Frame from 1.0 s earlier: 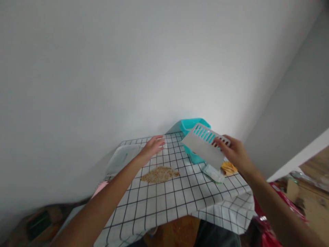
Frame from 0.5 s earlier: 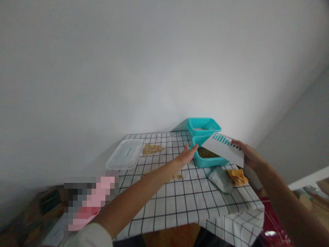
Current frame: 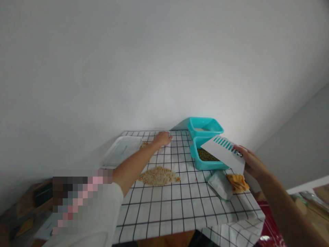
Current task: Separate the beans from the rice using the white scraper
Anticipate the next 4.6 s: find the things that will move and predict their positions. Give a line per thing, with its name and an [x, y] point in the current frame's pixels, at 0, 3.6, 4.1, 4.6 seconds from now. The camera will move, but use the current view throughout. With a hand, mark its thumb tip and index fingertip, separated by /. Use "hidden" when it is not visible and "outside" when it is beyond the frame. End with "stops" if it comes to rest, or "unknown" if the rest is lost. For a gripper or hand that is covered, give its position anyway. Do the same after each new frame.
white slotted scraper: [225, 152] [183, 141] [177, 136] [186, 151]
left hand: [174, 139]/[173, 136] [133, 133]/[128, 134] [173, 118]/[177, 125] [187, 129]/[189, 134]
right hand: [234, 148]/[230, 149] [172, 127]/[173, 124] [175, 131]/[178, 129] [175, 142]/[181, 134]

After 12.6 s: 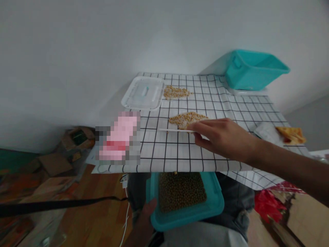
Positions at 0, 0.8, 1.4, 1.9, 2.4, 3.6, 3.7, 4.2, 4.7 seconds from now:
white slotted scraper: [182, 130] [192, 132] [196, 169] [205, 155] [201, 168] [211, 104] [209, 104] [209, 110] [215, 120]
teal tub of beans: [185, 198] [190, 195] [191, 200] [193, 193] [193, 195] [201, 194] stops
larger pile of beans and rice: [187, 119] [187, 119] [187, 119] [187, 119] [187, 119] [194, 119] [194, 119] [194, 122] [194, 123]
left hand: [158, 195]/[163, 197] [165, 193]/[168, 197] [168, 193]/[170, 191] [169, 191]/[175, 189] [168, 192]/[175, 190] [178, 192]/[180, 184] [178, 191]/[181, 185] [179, 192]/[184, 189] [178, 192]/[182, 188]
right hand: [198, 138]/[190, 131] [210, 145]/[201, 138] [225, 182]/[209, 172] [229, 169]/[219, 159] [224, 179]/[213, 172] [225, 106]/[217, 100] [222, 106]/[215, 100] [223, 113]/[215, 106] [229, 125]/[219, 116]

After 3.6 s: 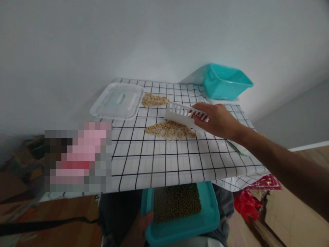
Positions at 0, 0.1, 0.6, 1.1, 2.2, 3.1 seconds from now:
white slotted scraper: [186, 116] [184, 116] [183, 122] [188, 132] [196, 174] [189, 135]
larger pile of beans and rice: [171, 130] [170, 130] [170, 134] [167, 137] [171, 137] [165, 138]
left hand: [154, 211]/[158, 200] [155, 209]/[160, 200] [155, 211]/[162, 205] [155, 211]/[160, 205] [155, 210]/[163, 202] [152, 209]/[161, 206]
right hand: [198, 118]/[192, 112] [195, 118]/[189, 112] [196, 125]/[189, 118] [201, 138]/[192, 129] [212, 184]/[198, 173] [206, 142]/[196, 134]

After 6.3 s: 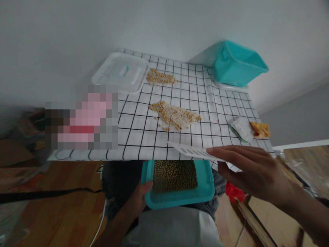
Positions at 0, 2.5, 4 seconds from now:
white slotted scraper: [199, 152] [177, 153] [174, 150]
teal tub of beans: hidden [166, 181] [173, 181]
right hand: [222, 168]/[212, 155] [204, 169]/[190, 156] [197, 164]/[185, 153]

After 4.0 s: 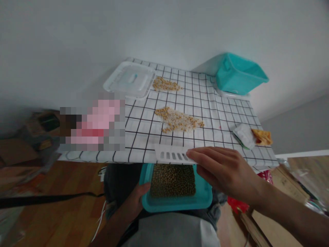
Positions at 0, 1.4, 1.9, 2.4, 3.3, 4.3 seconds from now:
white slotted scraper: [178, 154] [196, 140] [190, 163] [207, 148] [209, 126] [213, 177]
teal tub of beans: [175, 186] [177, 186] [177, 186] [177, 186] [186, 187] [192, 190]
right hand: [200, 168]/[189, 157] [221, 154]/[210, 143] [213, 180]/[201, 167] [234, 166]/[223, 153] [221, 136]/[214, 128] [242, 194]/[230, 178]

